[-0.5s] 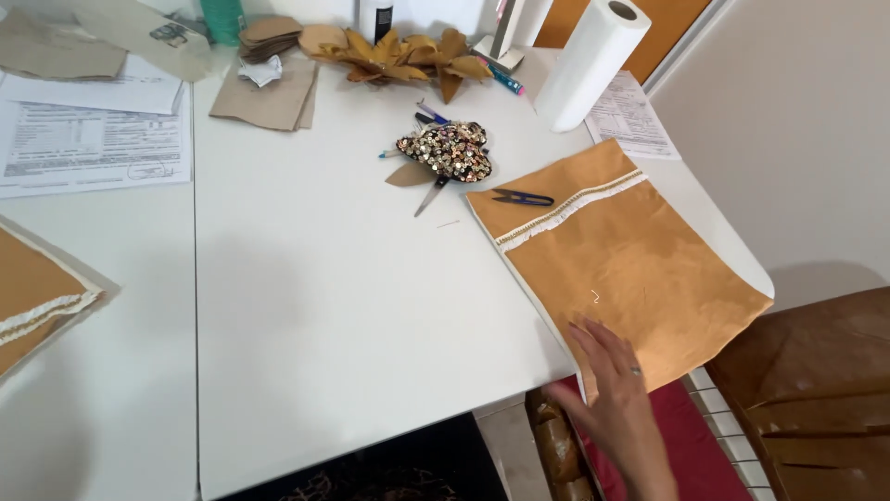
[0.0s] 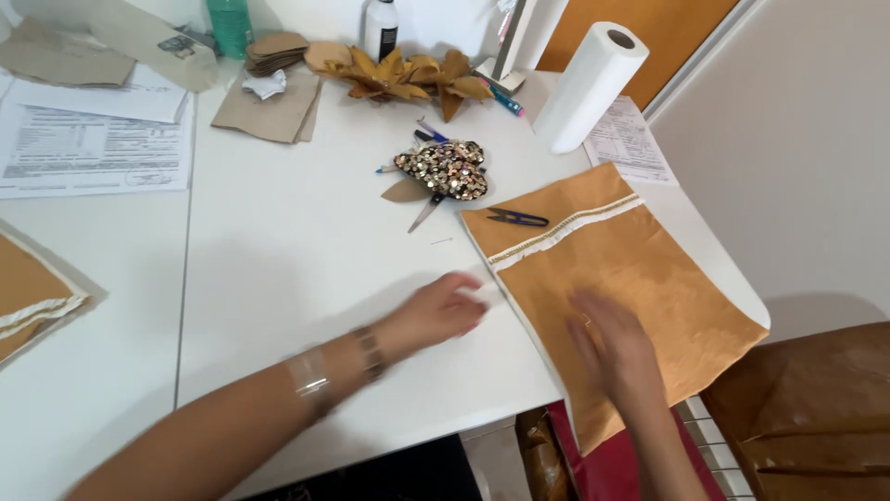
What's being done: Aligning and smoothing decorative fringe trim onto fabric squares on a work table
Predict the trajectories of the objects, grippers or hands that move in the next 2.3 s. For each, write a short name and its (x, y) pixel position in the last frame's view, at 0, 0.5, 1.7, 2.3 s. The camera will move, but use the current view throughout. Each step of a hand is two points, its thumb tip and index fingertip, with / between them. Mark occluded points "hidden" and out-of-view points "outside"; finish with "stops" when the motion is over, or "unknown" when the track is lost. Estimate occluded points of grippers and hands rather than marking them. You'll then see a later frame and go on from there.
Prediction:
orange fabric square with white fringe trim: (612, 292) (642, 280) outside (114, 350)
dark blue thread snips: (519, 218) hidden (570, 207) (420, 254)
left hand: (481, 310)/(478, 293) (550, 289)/(548, 247) (340, 136)/(305, 156) (192, 289)/(194, 258)
right hand: (570, 327)/(570, 299) (541, 220)/(526, 200) (536, 203)/(540, 194) (405, 268)/(409, 272)

